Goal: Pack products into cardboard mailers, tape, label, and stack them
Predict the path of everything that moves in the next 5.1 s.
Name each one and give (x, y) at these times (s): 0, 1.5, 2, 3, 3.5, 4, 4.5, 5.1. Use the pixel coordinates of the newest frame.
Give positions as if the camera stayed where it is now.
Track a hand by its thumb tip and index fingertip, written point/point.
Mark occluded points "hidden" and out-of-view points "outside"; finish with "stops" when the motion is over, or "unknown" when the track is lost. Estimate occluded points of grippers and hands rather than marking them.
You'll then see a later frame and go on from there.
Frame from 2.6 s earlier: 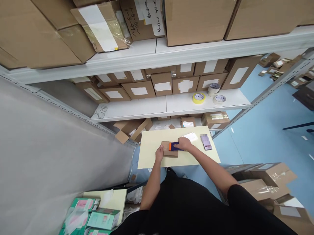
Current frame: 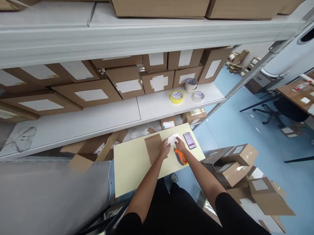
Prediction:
white adhesive label: (173, 140) (176, 140) (174, 144) (151, 149) (160, 150) (166, 150) (163, 154) (157, 159)
right hand: (176, 142)/(176, 137) (182, 138)/(183, 140) (182, 146)/(180, 138) (172, 144)/(169, 138) (172, 166)/(170, 163) (181, 162)/(179, 163) (177, 165)/(176, 165) (173, 169)/(172, 169)

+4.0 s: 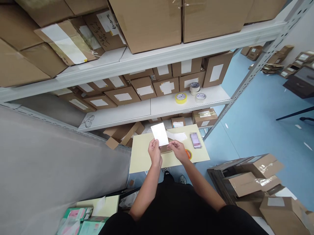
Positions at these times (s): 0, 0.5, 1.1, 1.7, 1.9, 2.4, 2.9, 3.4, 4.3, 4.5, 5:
white adhesive label: (159, 134) (156, 135) (151, 137) (162, 142) (162, 149) (159, 146) (132, 144) (119, 138) (140, 137) (147, 139) (160, 141)
left hand: (156, 140)/(156, 138) (153, 141)/(153, 140) (148, 143)/(149, 142) (159, 146)/(158, 144) (162, 149)/(164, 148) (157, 148)/(160, 146) (126, 145)/(131, 145) (83, 156)/(91, 155) (136, 146)/(136, 143) (144, 143)/(143, 144) (157, 145)/(156, 145)
right hand: (169, 144)/(169, 145) (165, 145)/(165, 146) (160, 147)/(161, 148) (162, 148)/(162, 149) (162, 149)/(162, 150) (159, 148)/(161, 150) (134, 144)/(139, 146) (119, 138)/(124, 137) (141, 139)/(144, 140) (148, 141)/(151, 142) (164, 144)/(167, 139)

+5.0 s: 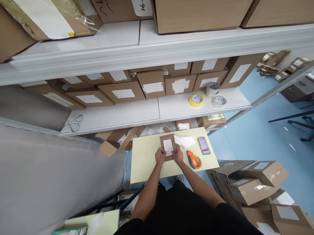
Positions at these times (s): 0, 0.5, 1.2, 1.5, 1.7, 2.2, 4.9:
small taped cardboard mailer: (168, 146) (169, 147) (150, 161) (155, 160) (174, 161) (243, 198) outside
left hand: (164, 152)/(164, 153) (166, 152)/(165, 149) (151, 164)/(147, 155) (156, 165)/(152, 153) (171, 168)/(168, 151) (236, 207)/(236, 181) outside/(307, 172)
right hand: (173, 152)/(175, 145) (174, 152)/(178, 147) (155, 166)/(157, 161) (158, 169)/(161, 161) (175, 175)/(180, 166) (244, 216)/(248, 207) outside

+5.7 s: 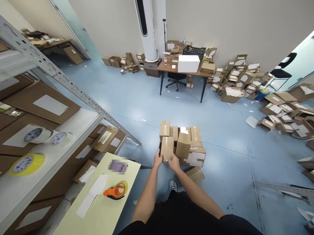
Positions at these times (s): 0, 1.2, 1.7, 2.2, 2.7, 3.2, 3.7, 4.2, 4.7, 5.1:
small taped cardboard mailer: (167, 148) (172, 154) (172, 154) (172, 154) (172, 154) (172, 154) (172, 154) (172, 154) (172, 154) hidden
orange and blue tape dispenser: (116, 191) (116, 191) (116, 191) (116, 191) (121, 192) (105, 209) outside outside outside (8, 211)
left hand: (163, 153)/(160, 148) (174, 135)/(171, 131) (157, 143)/(155, 139) (100, 194)/(99, 188) outside/(81, 234) outside outside outside outside outside
right hand: (168, 159)/(168, 152) (184, 136)/(186, 132) (162, 142)/(163, 136) (117, 176)/(117, 168) (120, 208)/(120, 198) (103, 220)/(107, 215) outside outside outside outside

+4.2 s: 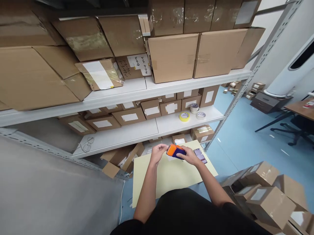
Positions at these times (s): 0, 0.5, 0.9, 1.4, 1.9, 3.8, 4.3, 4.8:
orange and blue tape dispenser: (176, 151) (177, 140) (173, 125) (171, 123) (174, 123) stops
mint green product box: hidden hidden hidden hidden outside outside outside (144, 168)
left hand: (169, 145)/(168, 147) (167, 133)/(167, 132) (164, 137)/(155, 130) (161, 146)/(156, 139) (157, 173)/(151, 165) unknown
right hand: (177, 154)/(176, 150) (179, 141)/(179, 139) (176, 127)/(175, 123) (172, 127)/(170, 122) (160, 153)/(156, 150) outside outside/(115, 234) (153, 168)/(150, 165)

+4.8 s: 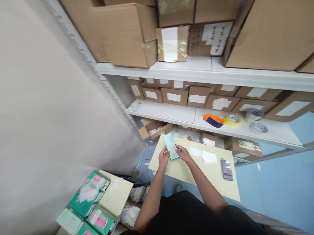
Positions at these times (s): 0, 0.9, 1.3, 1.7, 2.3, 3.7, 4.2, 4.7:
mint green product box: (171, 146) (174, 148) (174, 149) (170, 148) (169, 150) (169, 152) (169, 151) (172, 150)
tumbler with shiny lid: hidden hidden hidden hidden (172, 151) (173, 153) (173, 150) (180, 143)
left hand: (170, 150)/(166, 145) (176, 148)/(177, 143) (176, 151)/(180, 148) (171, 156)/(176, 150) (171, 144)/(171, 140) (171, 158)/(172, 148) (172, 157)/(173, 149) (176, 156)/(176, 144)
right hand: (176, 150)/(174, 146) (176, 152)/(182, 146) (178, 153)/(180, 153) (174, 153)/(175, 156) (172, 156)/(174, 154) (173, 154)/(175, 152) (169, 152)/(176, 148) (177, 145)/(182, 137)

